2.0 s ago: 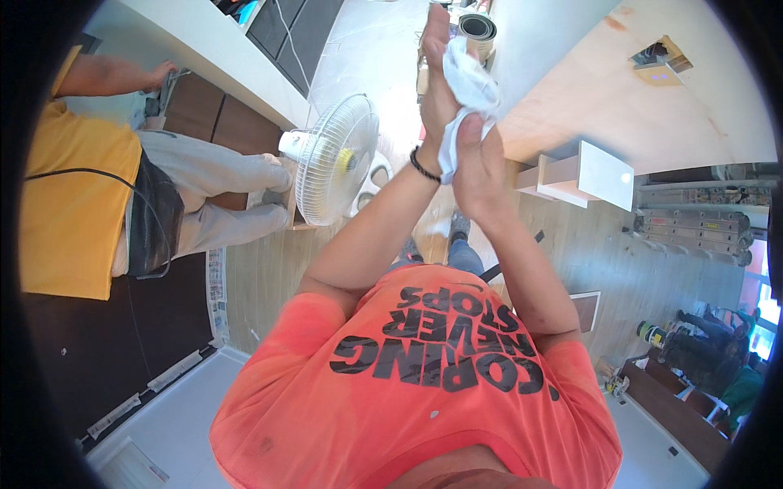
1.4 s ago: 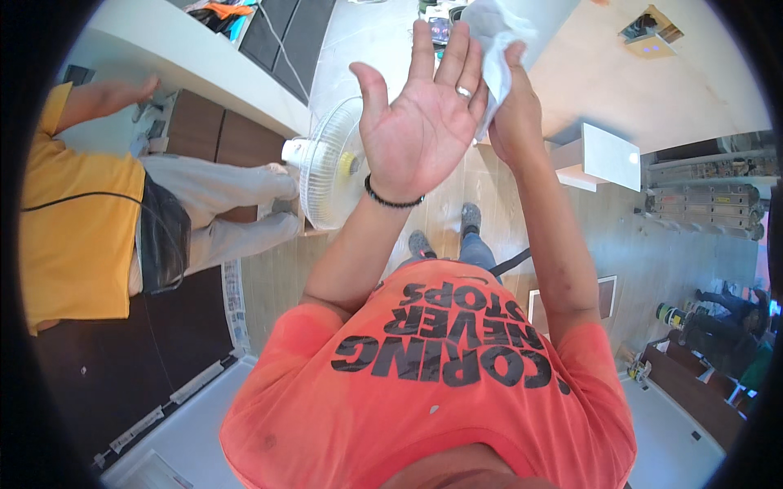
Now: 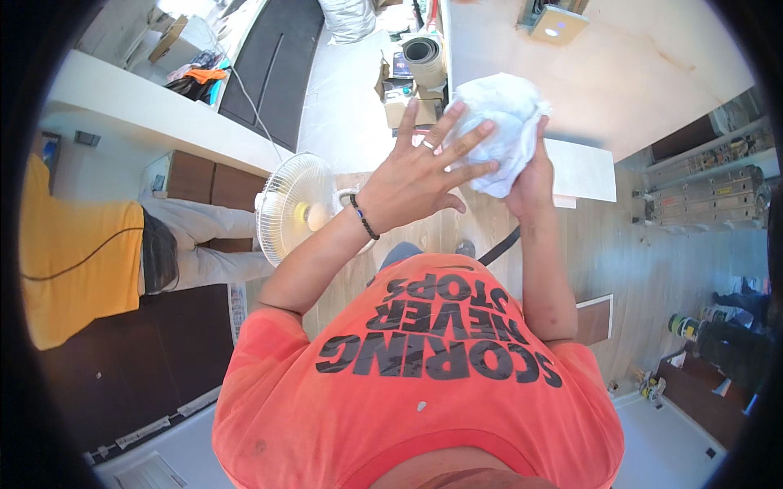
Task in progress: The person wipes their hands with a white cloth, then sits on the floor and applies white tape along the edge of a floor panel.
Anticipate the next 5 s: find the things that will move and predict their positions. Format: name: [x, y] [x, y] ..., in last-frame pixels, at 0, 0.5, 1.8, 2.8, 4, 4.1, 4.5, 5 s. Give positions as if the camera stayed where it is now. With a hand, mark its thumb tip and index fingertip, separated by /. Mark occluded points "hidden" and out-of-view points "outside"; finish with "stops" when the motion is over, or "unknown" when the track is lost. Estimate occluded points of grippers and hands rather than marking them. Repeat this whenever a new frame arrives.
white cloth: [502, 128] [480, 193] [380, 68] [244, 43] [223, 90] [221, 89] [222, 93] [214, 99]
left hand: [463, 207]/[494, 157] [486, 290]/[455, 257] [367, 51]/[356, 28] [253, 37]/[235, 54] [224, 95]/[217, 95] [222, 96]/[214, 95] [222, 99]/[215, 101] [228, 93]/[214, 99]
right hand: [546, 119]/[500, 102] [475, 200]/[460, 173] [377, 48]/[365, 56] [248, 26]/[243, 53] [218, 85]/[212, 85] [213, 80]/[210, 81] [211, 74]/[208, 74] [212, 73]/[207, 76]

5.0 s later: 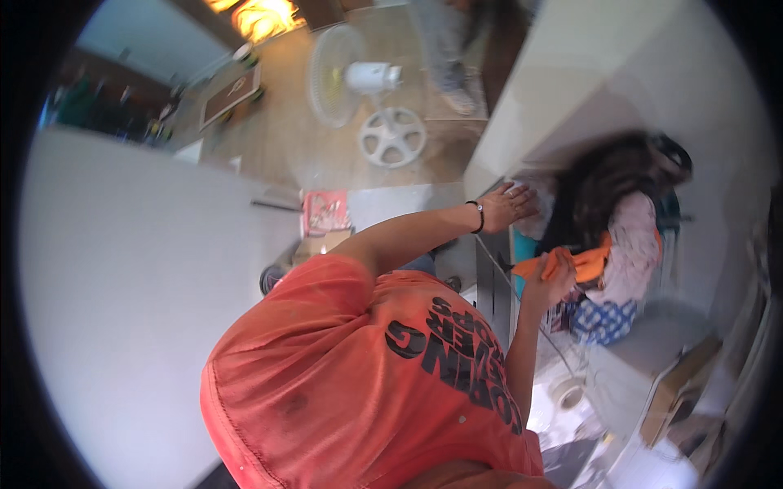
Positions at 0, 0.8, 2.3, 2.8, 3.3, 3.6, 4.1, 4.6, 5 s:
small wooden board, cream and brown: hidden hidden [133, 81] [133, 81] [133, 81] [202, 26] [208, 18] [223, 14] [238, 6]
left hand: [505, 217]/[535, 207] [330, 278]/[332, 271] [244, 144]/[248, 148] [208, 63]/[211, 66] [178, 43]/[169, 44] [185, 38]/[181, 37] [202, 16]/[199, 17] [215, 11]/[210, 16] [230, 10]/[226, 15]
right hand: [545, 254]/[558, 252] [135, 188]/[118, 196] [241, 42]/[244, 43] [286, 25]/[291, 28] outside outside outside outside outside

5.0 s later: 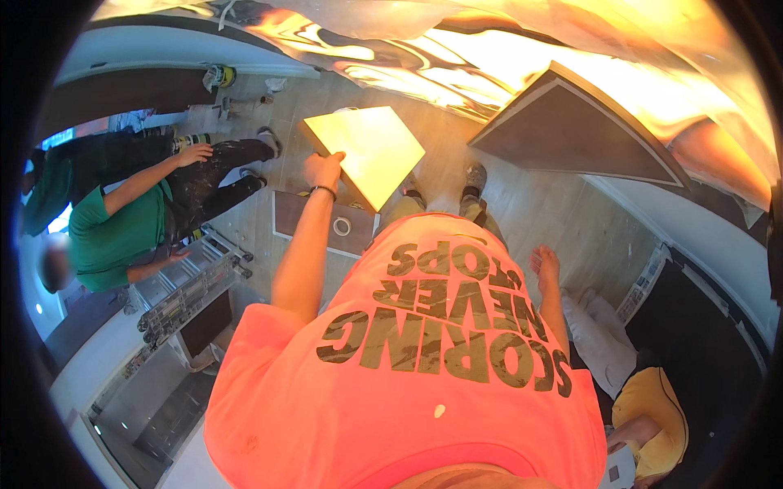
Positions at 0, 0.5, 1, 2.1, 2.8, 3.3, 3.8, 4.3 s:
small wooden board, cream and brown: [367, 152] [401, 119] [418, 115] [434, 99] [432, 97] [357, 156] stops
left hand: [343, 154]/[332, 156] [386, 113]/[374, 121] [407, 106]/[397, 113] [427, 78]/[426, 81] [427, 124]/[423, 126] [389, 239]/[410, 245] [390, 241]/[402, 242] [354, 228]/[357, 225]
right hand: [542, 247]/[539, 246] [540, 279]/[537, 277] [530, 294]/[528, 291] [551, 293]/[548, 290] [575, 247]/[575, 244] [490, 160]/[495, 165] [321, 163]/[327, 162] [251, 181]/[255, 176]

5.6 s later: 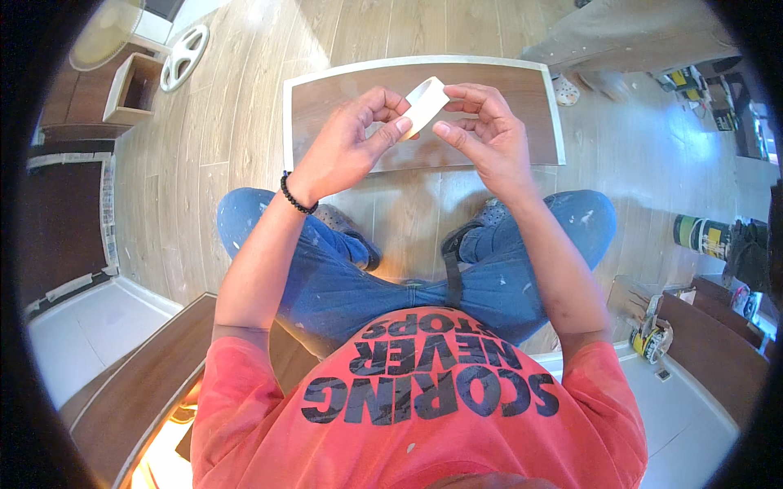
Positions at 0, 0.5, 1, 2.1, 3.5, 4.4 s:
roll of white masking tape: [422, 108] [466, 109] [494, 123] [499, 159] stops
left hand: [408, 123]/[407, 118] [457, 123]/[454, 106] [522, 120]/[520, 105] [532, 150]/[512, 146] [532, 157]/[513, 154] [534, 158]/[513, 152]
right hand: [439, 127]/[448, 91] [489, 98]/[493, 92] [566, 94]/[567, 91] [569, 150]/[567, 149] [560, 164]/[558, 162] [563, 163]/[562, 163]

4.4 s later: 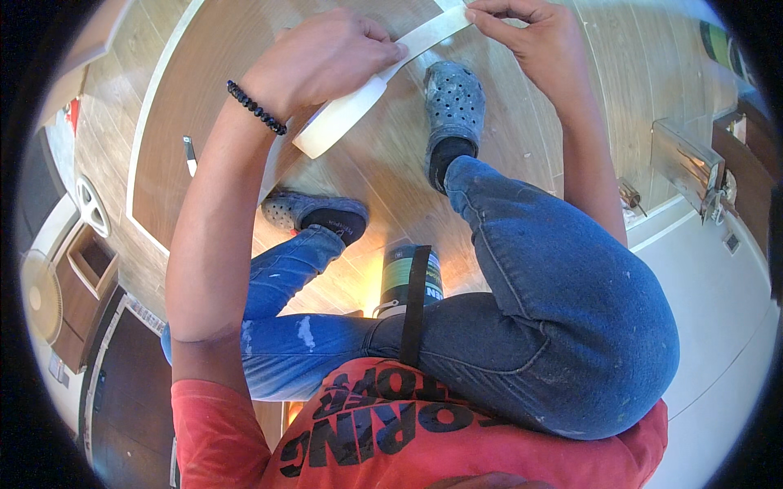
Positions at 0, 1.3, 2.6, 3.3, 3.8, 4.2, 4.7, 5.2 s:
left hand: [406, 49]/[365, 61] [402, 48]/[375, 57] [407, 48]/[375, 64] [404, 58]/[362, 78] [411, 63]/[377, 76] [416, 51]/[387, 78] [404, 52]/[358, 67] [402, 56]/[356, 60]
right hand: [477, 15]/[477, 13] [475, 17]/[479, 15] [466, 11]/[464, 6] [467, 3]/[462, 7] [467, 8]/[463, 16] [466, 8]/[460, 13] [463, 7]/[456, 9] [454, 16]/[458, 14]

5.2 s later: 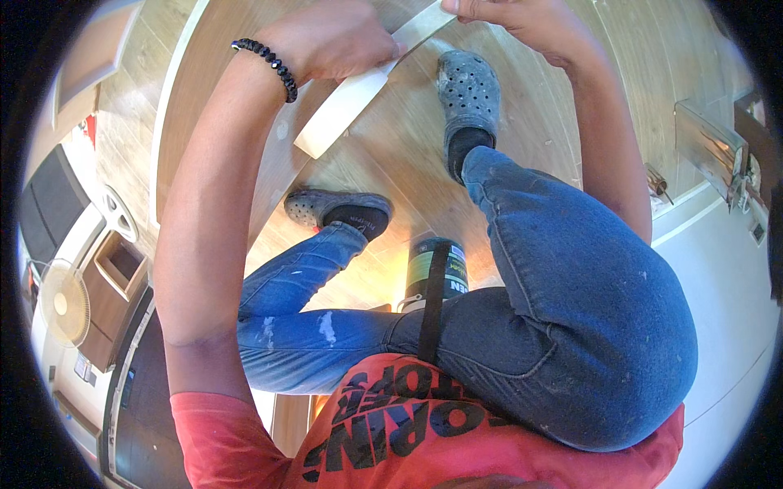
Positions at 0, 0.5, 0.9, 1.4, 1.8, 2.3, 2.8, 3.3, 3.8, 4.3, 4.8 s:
roll of white masking tape: [339, 115] [342, 115] [343, 114] [341, 112] [342, 114] [346, 111] [345, 111] [345, 112] [344, 112] [349, 111] [360, 113]
left hand: [403, 49]/[358, 57] [394, 48]/[368, 50] [390, 46]/[362, 48] [392, 45]/[367, 50] [393, 47]/[367, 50] [390, 44]/[371, 42] [392, 43]/[374, 41] [388, 43]/[380, 41] [389, 44]/[378, 42] [406, 39]/[378, 34] [429, 62]/[374, 73]
right hand: [450, 3]/[456, 1] [447, 6]/[457, 1] [446, 6]/[458, 1] [445, 4]/[457, 1] [445, 6]/outside [443, 7]/[438, 2] outside/[440, 11] outside/[452, 6] outside/[443, 9] [416, 30]/[413, 29] [415, 33]/[412, 32]

